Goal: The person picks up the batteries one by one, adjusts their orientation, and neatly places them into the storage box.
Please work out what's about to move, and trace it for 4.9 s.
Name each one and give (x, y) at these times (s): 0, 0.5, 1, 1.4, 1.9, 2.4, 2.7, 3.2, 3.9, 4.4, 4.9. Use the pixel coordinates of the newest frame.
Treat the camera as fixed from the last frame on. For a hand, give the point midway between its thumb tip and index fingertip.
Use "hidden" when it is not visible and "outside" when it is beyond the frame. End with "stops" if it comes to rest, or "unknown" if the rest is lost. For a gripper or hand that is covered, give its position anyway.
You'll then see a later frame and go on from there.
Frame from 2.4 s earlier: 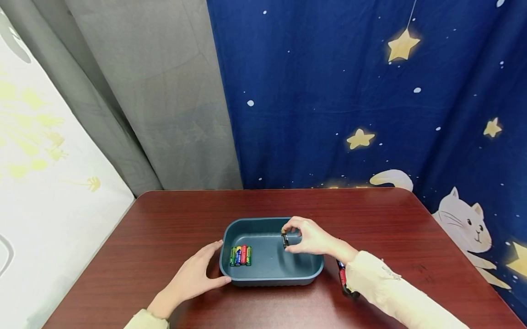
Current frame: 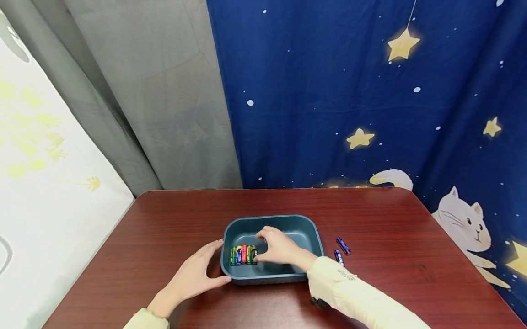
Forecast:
dark blue battery: (343, 246) (343, 246) (343, 246) (343, 246) (343, 246) (344, 246) (343, 246) (343, 241) (321, 222) (290, 225) (270, 233)
right hand: (250, 250) (271, 238) (315, 228) (334, 230) (341, 244) (340, 247) (339, 249) (338, 243) (315, 225) (284, 227) (265, 236)

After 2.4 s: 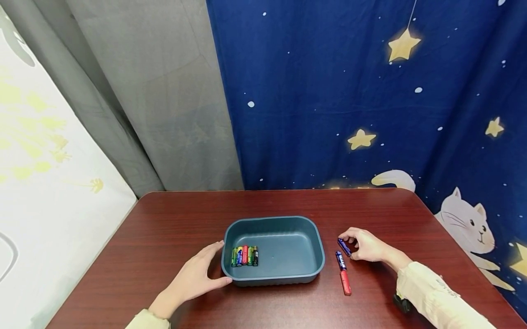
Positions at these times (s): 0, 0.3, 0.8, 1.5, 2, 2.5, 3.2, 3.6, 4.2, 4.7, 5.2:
dark blue battery: (344, 247) (343, 247) (343, 242) (321, 223) (290, 226) (270, 234) (267, 242) (260, 251) stops
right hand: (341, 248) (340, 250) (339, 245) (316, 226) (285, 228) (265, 237) (262, 246) (255, 255) (255, 259) (256, 252) (270, 237)

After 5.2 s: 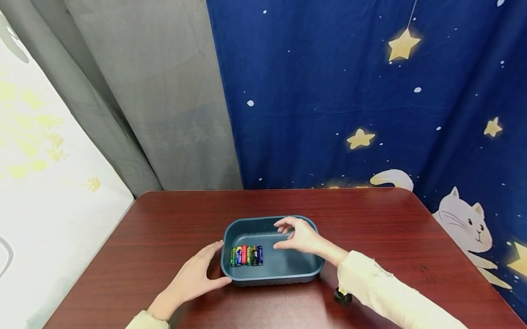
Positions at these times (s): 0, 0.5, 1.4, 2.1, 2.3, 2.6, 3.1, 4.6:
blue battery with white lettering: (339, 258) (339, 258) (339, 258) (343, 255) (344, 255) (345, 256) (345, 254) (323, 229)
right hand: (270, 237) (308, 226) (334, 260) (336, 257) (338, 257) (339, 258) (339, 258) (316, 231)

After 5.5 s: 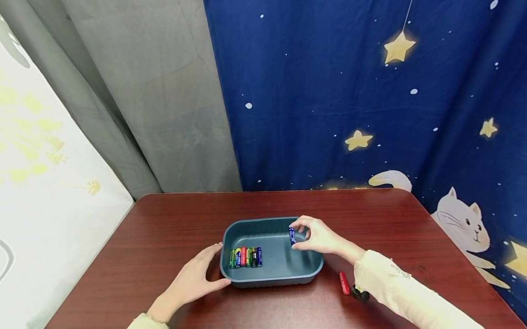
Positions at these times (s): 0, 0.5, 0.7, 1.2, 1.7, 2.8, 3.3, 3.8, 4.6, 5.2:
blue battery with white lettering: (292, 237) (277, 240) (272, 243) (266, 251) (264, 255) stops
right hand: (286, 238) (271, 242) (266, 245) (261, 254) (258, 257) (264, 245) (287, 229) (314, 233) (334, 275) (338, 285)

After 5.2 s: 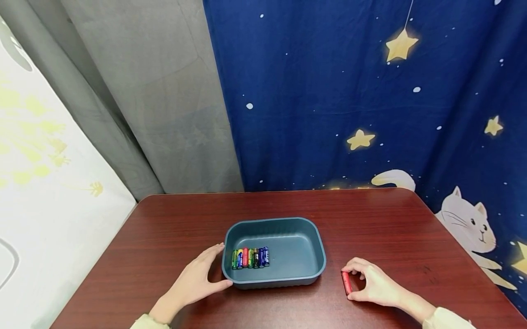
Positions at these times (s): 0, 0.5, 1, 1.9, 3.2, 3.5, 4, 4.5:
red battery: (347, 283) (345, 267) (331, 240) (294, 238) (272, 253) stops
right hand: (341, 286) (339, 269) (325, 241) (287, 240) (265, 257) (264, 259) (264, 255) (283, 235)

